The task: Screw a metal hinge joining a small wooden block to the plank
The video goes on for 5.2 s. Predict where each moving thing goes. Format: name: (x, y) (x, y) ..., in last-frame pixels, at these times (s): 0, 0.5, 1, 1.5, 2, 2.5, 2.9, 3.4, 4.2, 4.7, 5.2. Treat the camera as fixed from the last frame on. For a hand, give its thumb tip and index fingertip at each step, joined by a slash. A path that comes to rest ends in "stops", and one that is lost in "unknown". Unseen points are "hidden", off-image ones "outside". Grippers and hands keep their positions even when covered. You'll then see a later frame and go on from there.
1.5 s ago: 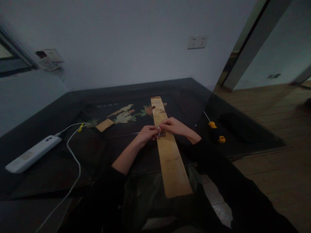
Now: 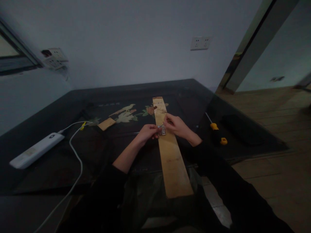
small metal hinge: (162, 131) (162, 131) (162, 131) (163, 132) (163, 134) (163, 134) (163, 132) (161, 130) (155, 127) (95, 134) (93, 134)
bunch of thin silver screws: (164, 121) hidden hidden hidden hidden hidden hidden hidden (160, 122) (144, 125) (112, 136)
left hand: (163, 129)/(159, 132) (163, 129)/(160, 132) (164, 129)/(160, 132) (164, 132)/(163, 134) (164, 133)/(163, 134) (164, 133)/(164, 134) (164, 131)/(163, 132) (161, 129)/(160, 131) (156, 125)/(154, 127) (95, 132)/(96, 133) (96, 133)/(97, 129)
right hand: (163, 123)/(166, 125) (168, 115)/(170, 119) (165, 115)/(170, 121) (161, 123)/(161, 126) (161, 129)/(160, 128) (161, 129)/(161, 128) (162, 126)/(162, 125) (162, 125)/(162, 125) (163, 122)/(163, 122) (147, 124)/(147, 124) (113, 135)/(113, 133)

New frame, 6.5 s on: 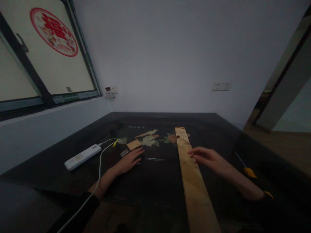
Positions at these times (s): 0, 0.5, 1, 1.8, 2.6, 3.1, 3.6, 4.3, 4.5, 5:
long wooden plank: (191, 178) (191, 178) (191, 178) (191, 178) (193, 174) (172, 159) (152, 144) stops
yellow and black screwdriver: (253, 177) (254, 177) (250, 174) (174, 148) (123, 143) (125, 143) (126, 143) (128, 146) (126, 144) (126, 142)
left hand: (140, 158)/(145, 151) (142, 160)/(146, 154) (136, 146)/(136, 141) (173, 147)/(177, 150) (126, 143)/(123, 141) (129, 144)/(126, 139) (128, 145)/(127, 140) (129, 148)/(128, 143) (127, 146)/(127, 142) (127, 142)/(127, 138)
right hand: (193, 156)/(189, 155) (248, 177)/(250, 169) (247, 176)/(243, 168) (176, 157)/(172, 140) outside/(187, 206) (175, 207)/(169, 183) (149, 176)/(148, 161) unknown

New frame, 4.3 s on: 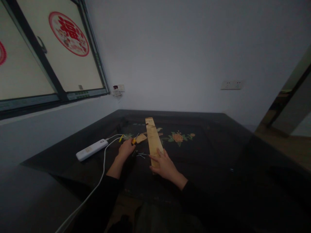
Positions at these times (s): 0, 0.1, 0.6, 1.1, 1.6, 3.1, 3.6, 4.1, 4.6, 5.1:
yellow and black screwdriver: (133, 142) (130, 141) (130, 138) (133, 136) (135, 135) (136, 138) stops
left hand: (133, 145)/(133, 140) (131, 143)/(131, 138) (132, 138)/(131, 135) (135, 136)/(134, 133) (139, 133)/(141, 131) (187, 153)/(193, 160) (188, 153)/(193, 160) (190, 153)/(194, 161) (188, 153)/(194, 159) (188, 152)/(191, 161)

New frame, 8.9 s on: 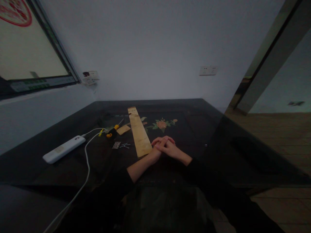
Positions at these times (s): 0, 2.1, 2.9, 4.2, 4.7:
long wooden plank: (138, 130) (138, 130) (138, 131) (147, 133) (167, 138)
right hand: (155, 147)/(152, 146) (155, 143)/(152, 137) (161, 121)/(160, 120) (146, 132)/(147, 126) (167, 136)/(166, 130)

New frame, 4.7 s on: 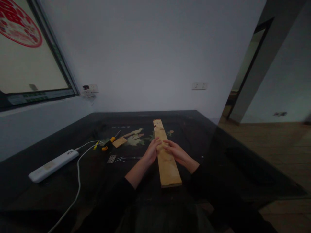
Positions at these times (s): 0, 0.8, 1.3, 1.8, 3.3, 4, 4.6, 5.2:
long wooden plank: (164, 150) (170, 152) (170, 152) (171, 153) stops
yellow and black screwdriver: (110, 142) (110, 142) (110, 142) (110, 142) (112, 140) (111, 141) (163, 139) (185, 137)
left hand: (162, 142)/(160, 138) (168, 146)/(167, 139) (169, 147)/(167, 139) (168, 151)/(169, 142) (116, 140)/(117, 135) (110, 144)/(111, 138) (163, 145)/(159, 137) (177, 161)/(180, 152)
right hand: (164, 148)/(163, 142) (170, 152)/(169, 145) (171, 153)/(170, 146) (173, 152)/(171, 147) (176, 150)/(175, 145) (178, 145)/(176, 142) (167, 138)/(164, 137) (183, 132)/(182, 132)

